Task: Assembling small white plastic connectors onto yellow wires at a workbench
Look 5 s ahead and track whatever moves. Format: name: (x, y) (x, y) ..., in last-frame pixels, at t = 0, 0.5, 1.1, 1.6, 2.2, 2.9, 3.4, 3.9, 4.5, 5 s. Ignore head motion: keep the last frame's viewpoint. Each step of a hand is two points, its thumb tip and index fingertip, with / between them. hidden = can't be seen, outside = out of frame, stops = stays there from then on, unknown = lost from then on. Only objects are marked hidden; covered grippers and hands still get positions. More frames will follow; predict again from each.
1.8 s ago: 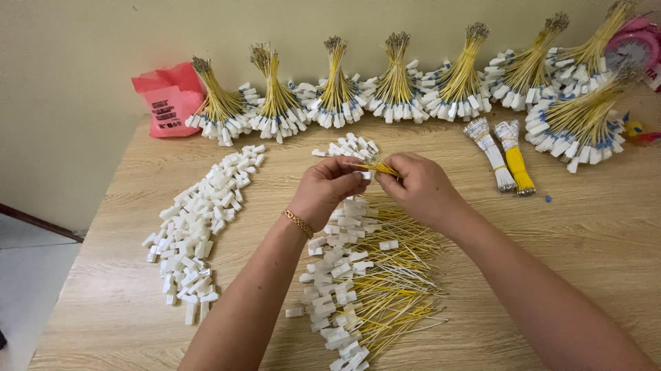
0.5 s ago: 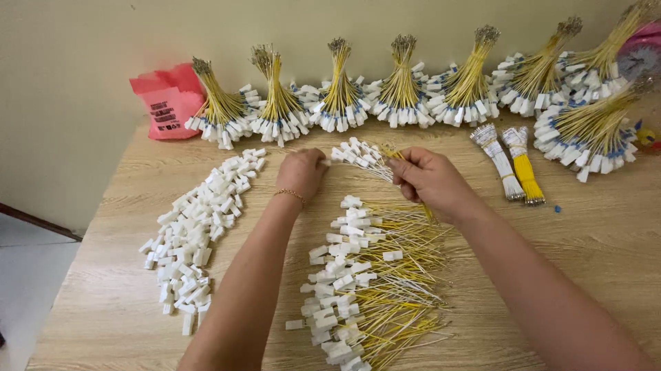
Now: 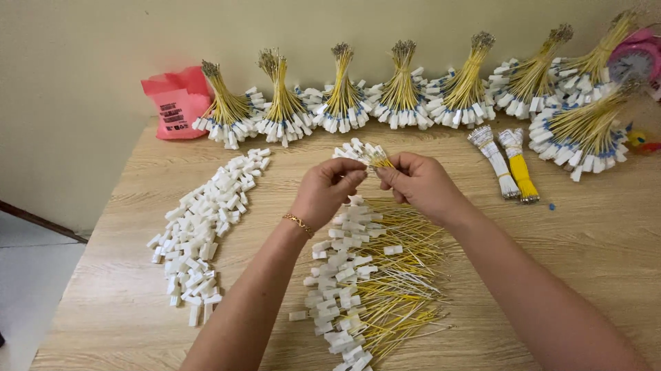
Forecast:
handful of yellow wires: (386, 164) (390, 166) (396, 165) (394, 167) (391, 171) (390, 171) (386, 176) (425, 136) (382, 162) (378, 173)
white connector with wire: (362, 170) (370, 172) (364, 172) (363, 176) (366, 178) (369, 179) (371, 184) (358, 199) (358, 199) hidden
white connector with wire: hidden hidden hidden hidden hidden hidden hidden (340, 156) (355, 165) (366, 178)
left hand: (361, 175)/(363, 168) (369, 175)/(368, 176) (363, 176)/(362, 167) (355, 175)/(361, 170) (359, 175)/(365, 170) (362, 174)/(366, 171) (366, 182)/(365, 179) (342, 164)/(336, 152) (351, 169)/(354, 159) (370, 177)/(365, 174)
right hand: (379, 169)/(380, 174) (384, 167)/(383, 177) (385, 175)/(390, 182) (386, 171)/(397, 181) (385, 181)/(395, 182) (383, 183)/(393, 188) (385, 191)/(394, 194) (422, 132)/(413, 150) (381, 165)/(383, 171) (373, 181)/(378, 179)

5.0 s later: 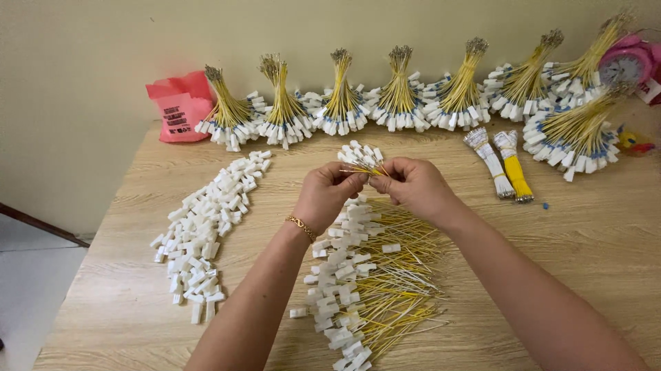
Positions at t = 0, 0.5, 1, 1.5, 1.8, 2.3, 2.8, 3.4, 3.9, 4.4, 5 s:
handful of yellow wires: (376, 172) (385, 169) (388, 170) (388, 168) (387, 168) (387, 168) (425, 134) (415, 149) (410, 151) (398, 156) (404, 160)
white connector with wire: hidden hidden hidden hidden hidden hidden hidden (367, 164) (369, 165) (381, 163) (379, 167)
left hand: (369, 176)/(364, 174) (368, 178)/(367, 178) (353, 176)/(358, 171) (357, 176)/(361, 171) (359, 174)/(362, 171) (367, 173)/(369, 171) (357, 196)/(359, 184) (370, 177)/(370, 171) (367, 172)/(372, 160) (387, 164)/(382, 161) (380, 168)/(379, 165)
right hand: (371, 180)/(376, 179) (370, 177)/(375, 176) (383, 178)/(384, 182) (383, 176)/(383, 184) (386, 179)/(387, 183) (383, 179)/(388, 186) (412, 136)/(413, 149) (410, 150)/(406, 159) (406, 153)/(405, 164) (394, 160)/(395, 174) (390, 171)/(393, 171)

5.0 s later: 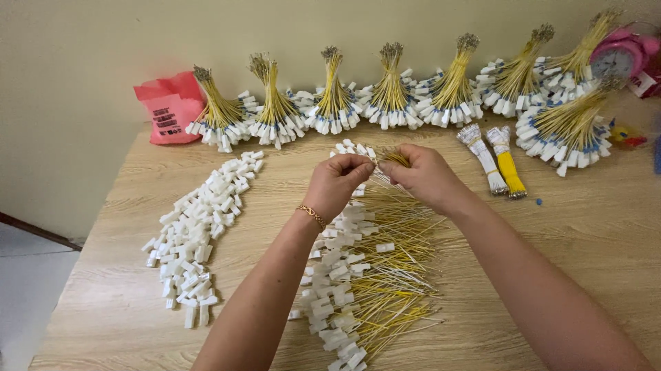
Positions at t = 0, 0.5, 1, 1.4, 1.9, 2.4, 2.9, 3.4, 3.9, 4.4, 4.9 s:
handful of yellow wires: (396, 158) (399, 157) (396, 156) (398, 156) (396, 158) (400, 157) (399, 156) (394, 163) (388, 165) (442, 106) (394, 151)
white connector with wire: (371, 165) (363, 166) (365, 165) (363, 164) (366, 167) (366, 166) (367, 166) (370, 170) (373, 171) (364, 194) (358, 187)
left hand: (371, 166)/(371, 163) (357, 166)/(363, 156) (360, 167)/(362, 156) (358, 166)/(362, 157) (360, 168)/(364, 159) (359, 167)/(363, 158) (360, 167)/(365, 159) (362, 170)/(367, 161) (366, 170)/(368, 165) (364, 197)/(367, 190) (346, 180)/(344, 171)
right hand: (382, 169)/(385, 169) (383, 165)/(386, 165) (383, 164)/(384, 164) (384, 163)/(384, 163) (381, 164)/(385, 170) (384, 160)/(387, 164) (382, 161)/(386, 163) (381, 169)/(383, 170) (380, 175)/(384, 177) (429, 104)/(420, 106) (386, 152)/(388, 168)

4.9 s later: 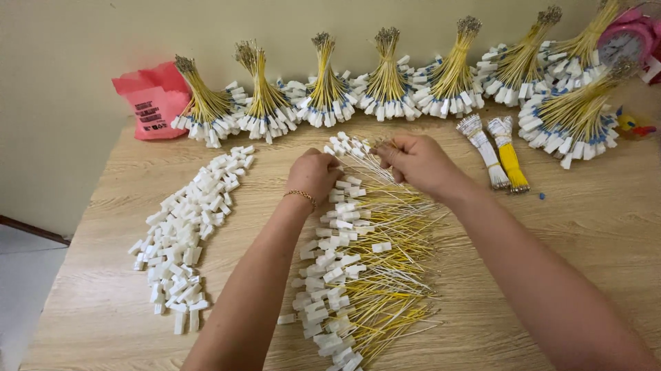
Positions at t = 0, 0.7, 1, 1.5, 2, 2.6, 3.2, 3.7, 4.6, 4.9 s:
handful of yellow wires: (388, 145) (379, 153) (379, 151) (383, 148) (391, 140) (393, 147) (393, 152) (392, 153) (384, 157) (380, 159)
white connector with wire: (335, 160) (352, 156) (361, 156) (361, 155) (361, 155) (357, 156) (354, 157) (358, 159) (363, 162) (364, 164)
left hand: (340, 174)/(338, 165) (351, 156)/(353, 158) (359, 159)/(360, 160) (360, 156)/(360, 154) (359, 156)/(362, 156) (354, 158)/(358, 151) (350, 162)/(352, 144) (350, 157)/(352, 145) (356, 161)/(357, 152) (359, 164)/(358, 158)
right hand: (380, 146)/(382, 163) (380, 160)/(382, 172) (376, 158)/(377, 171) (377, 150)/(377, 166) (380, 143)/(377, 156) (377, 160)/(380, 164) (377, 161)/(379, 161) (378, 166)/(382, 163) (377, 171)/(379, 167) (370, 171)/(374, 170)

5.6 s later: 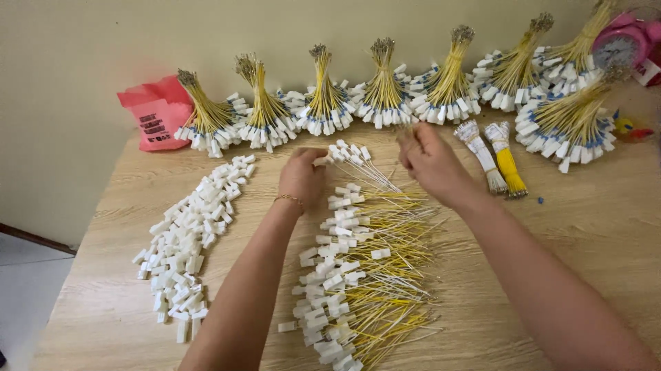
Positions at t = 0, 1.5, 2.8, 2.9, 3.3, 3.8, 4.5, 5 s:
handful of yellow wires: (407, 134) (380, 168) (378, 170) (376, 172) (376, 171) (376, 165) (423, 118) (413, 137)
white connector with wire: (323, 160) (360, 176) (354, 177) (356, 179) (357, 175) (360, 175) (352, 188) hidden
left hand: (324, 168)/(327, 155) (357, 171)/(358, 169) (344, 170)/(349, 166) (350, 173)/(353, 169) (350, 170)/(352, 167) (354, 169)/(355, 167) (343, 189)/(345, 180) (375, 162)/(382, 155)
right hand: (402, 134)/(400, 149) (364, 179)/(368, 178) (371, 183)/(369, 177) (369, 186)/(367, 180) (373, 184)/(372, 181) (372, 176)/(373, 180) (414, 118)/(405, 126) (402, 140)/(401, 149)

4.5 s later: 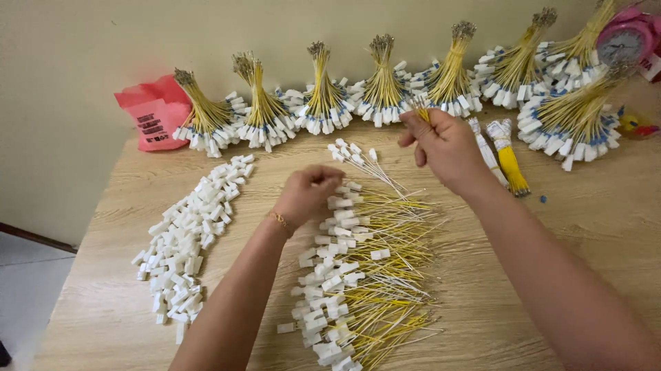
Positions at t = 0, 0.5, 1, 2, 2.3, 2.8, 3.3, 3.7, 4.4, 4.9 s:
handful of yellow wires: (422, 115) (413, 134) (411, 145) (395, 158) (389, 158) (387, 167) (390, 167) (390, 169) (382, 173) (394, 150)
white connector with wire: hidden (375, 151) (372, 156) (363, 168) (359, 170) (358, 169) (355, 170) stops
left hand: (342, 187)/(345, 179) (376, 160)/(382, 152) (374, 161)/(377, 153) (365, 170)/(364, 167) (360, 171)/(360, 170) (358, 171)/(359, 165) (345, 164)/(354, 163) (347, 167)/(356, 167) (349, 171)/(356, 169) (354, 168)/(355, 164)
right hand: (413, 115)/(404, 123) (402, 138)/(401, 147) (401, 149)/(401, 156) (386, 157)/(384, 174) (380, 160)/(380, 169) (374, 173)/(373, 171) (374, 175)/(376, 174) (372, 176)/(375, 173) (371, 185)/(370, 184) (389, 159)/(382, 163)

